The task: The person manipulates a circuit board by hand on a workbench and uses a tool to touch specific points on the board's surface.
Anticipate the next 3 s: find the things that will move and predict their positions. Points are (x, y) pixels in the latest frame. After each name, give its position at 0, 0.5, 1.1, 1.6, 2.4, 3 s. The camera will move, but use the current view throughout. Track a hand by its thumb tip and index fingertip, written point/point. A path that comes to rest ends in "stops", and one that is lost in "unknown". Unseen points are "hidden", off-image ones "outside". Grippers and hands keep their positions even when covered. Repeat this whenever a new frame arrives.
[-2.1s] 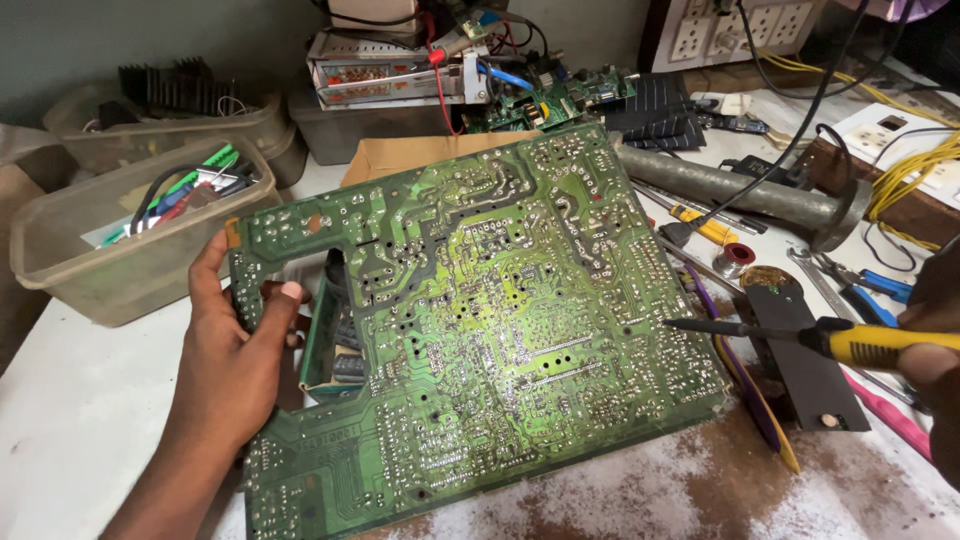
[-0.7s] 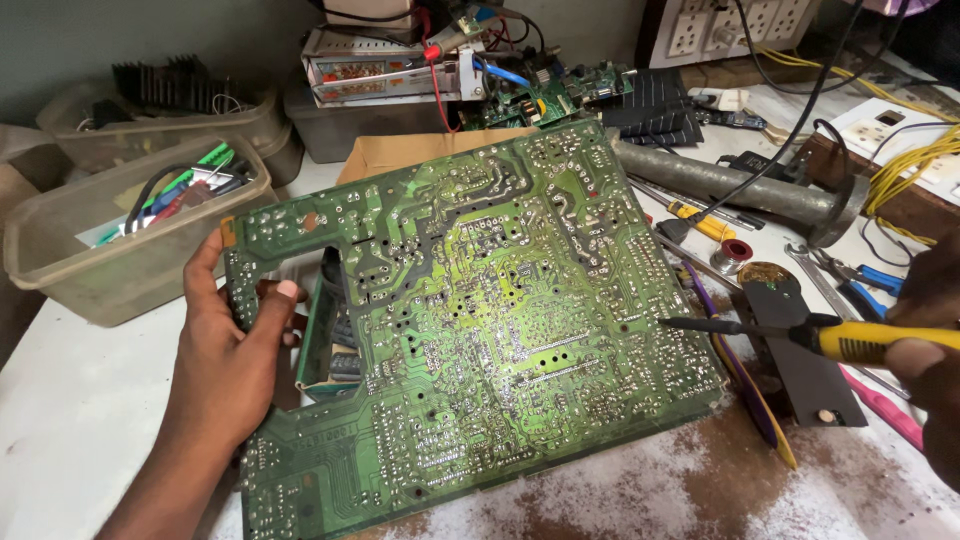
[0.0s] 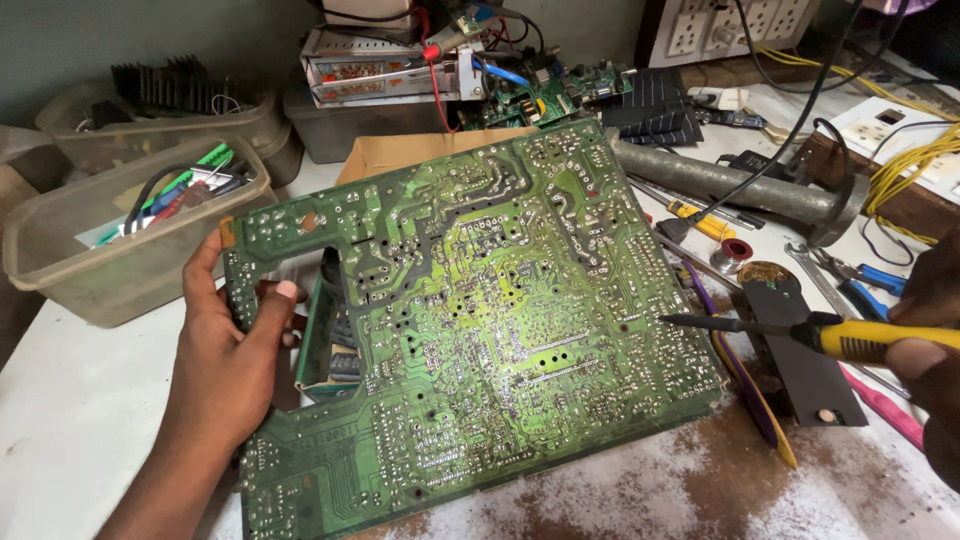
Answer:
yellow-handled soldering iron: (830, 339) (831, 340) (833, 343) (849, 333) (834, 351) (827, 371)

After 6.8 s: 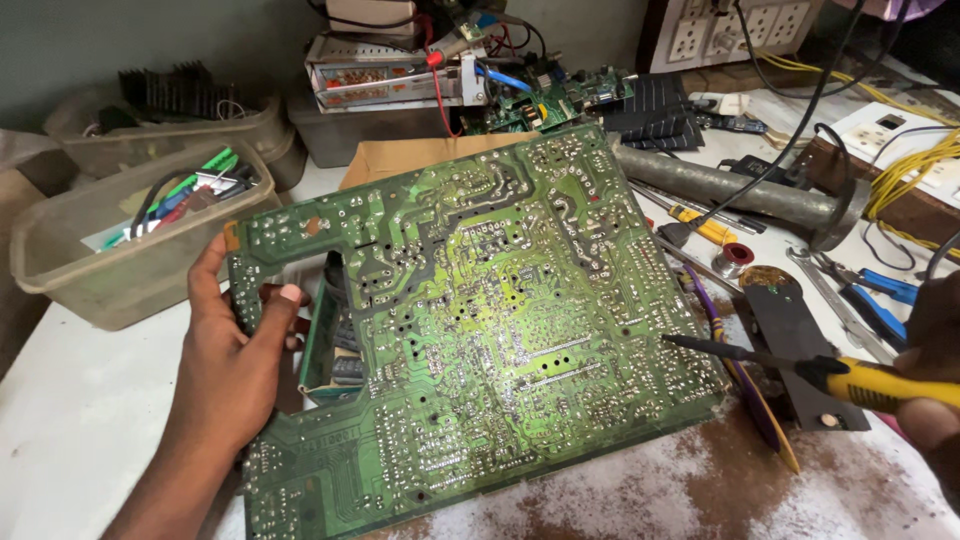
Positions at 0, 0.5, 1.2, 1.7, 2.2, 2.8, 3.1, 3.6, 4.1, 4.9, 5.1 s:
yellow-handled soldering iron: (835, 378) (835, 376) (833, 373) (841, 372) (848, 326) (849, 296) (847, 302) (850, 333) (846, 353) stops

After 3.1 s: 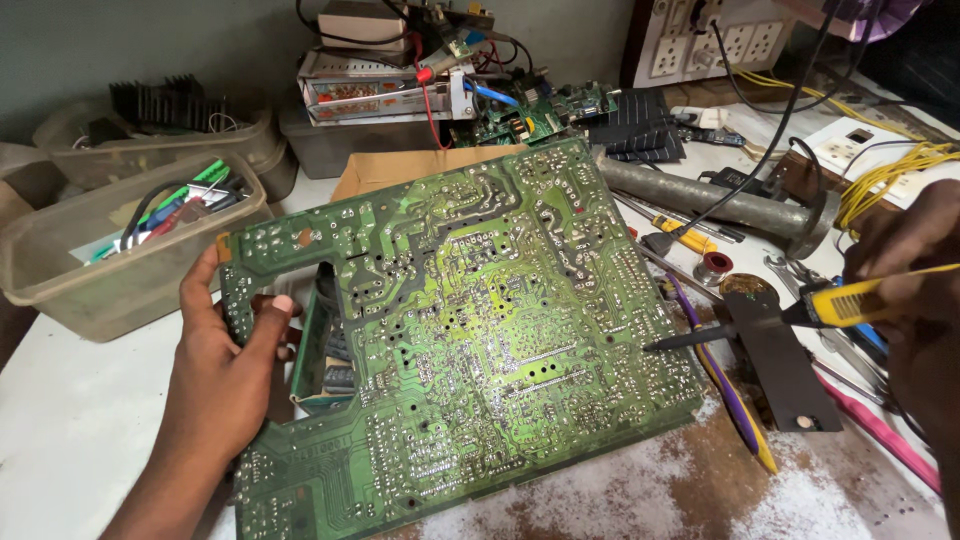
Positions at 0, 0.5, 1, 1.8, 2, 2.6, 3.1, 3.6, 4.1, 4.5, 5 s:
yellow-handled soldering iron: (821, 307) (823, 337) (820, 356) (817, 360) (817, 361) (863, 323) (836, 348) (823, 353) (818, 351) stops
right hand: (893, 271)/(888, 280) (884, 312)/(887, 314) (879, 338)/(880, 330) (869, 362)/(872, 327) (875, 362)/(879, 325) (901, 357)/(908, 340) (904, 358)/(905, 346) (882, 353)/(897, 351) (878, 350)/(891, 343) (869, 350)/(891, 346) (866, 363)/(880, 349)

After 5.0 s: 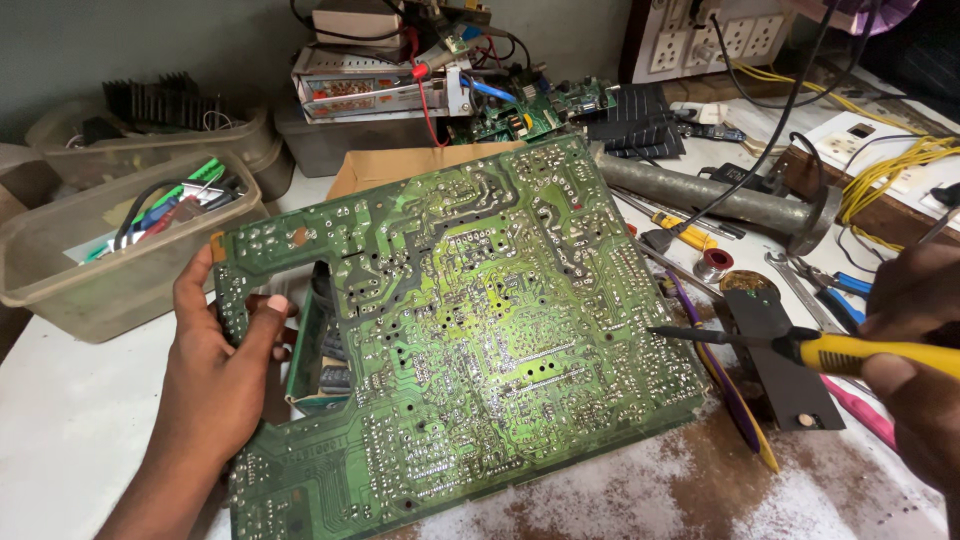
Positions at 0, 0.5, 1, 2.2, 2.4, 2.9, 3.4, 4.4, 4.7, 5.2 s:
yellow-handled soldering iron: (813, 351) (825, 339) (815, 337) (814, 338) (813, 339) (823, 334) (807, 340) (806, 338) stops
right hand: (867, 358)/(881, 344) (897, 332)/(902, 340) (865, 335)/(886, 339) (874, 331)/(887, 336) (875, 336)/(886, 334) (880, 328)/(892, 337) (857, 331)/(879, 331) (856, 336)/(875, 334) (869, 330)/(880, 337) (852, 323)/(874, 328)

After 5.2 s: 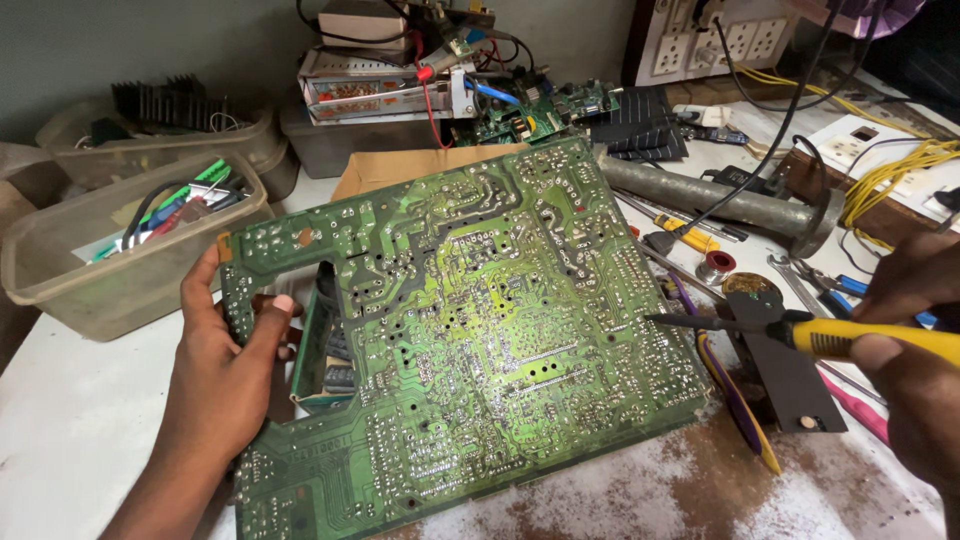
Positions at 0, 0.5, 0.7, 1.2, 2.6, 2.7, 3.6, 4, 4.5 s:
yellow-handled soldering iron: (806, 334) (811, 334) (823, 329) (829, 332) (819, 348) (815, 353) (822, 338) stops
right hand: (855, 324)/(876, 329) (857, 331)/(880, 340) (880, 323)/(895, 334) (897, 324)/(902, 336) (861, 354)/(876, 348) (849, 363)/(870, 353) (884, 340)/(899, 341) (879, 343)/(897, 352) (853, 339)/(886, 351)

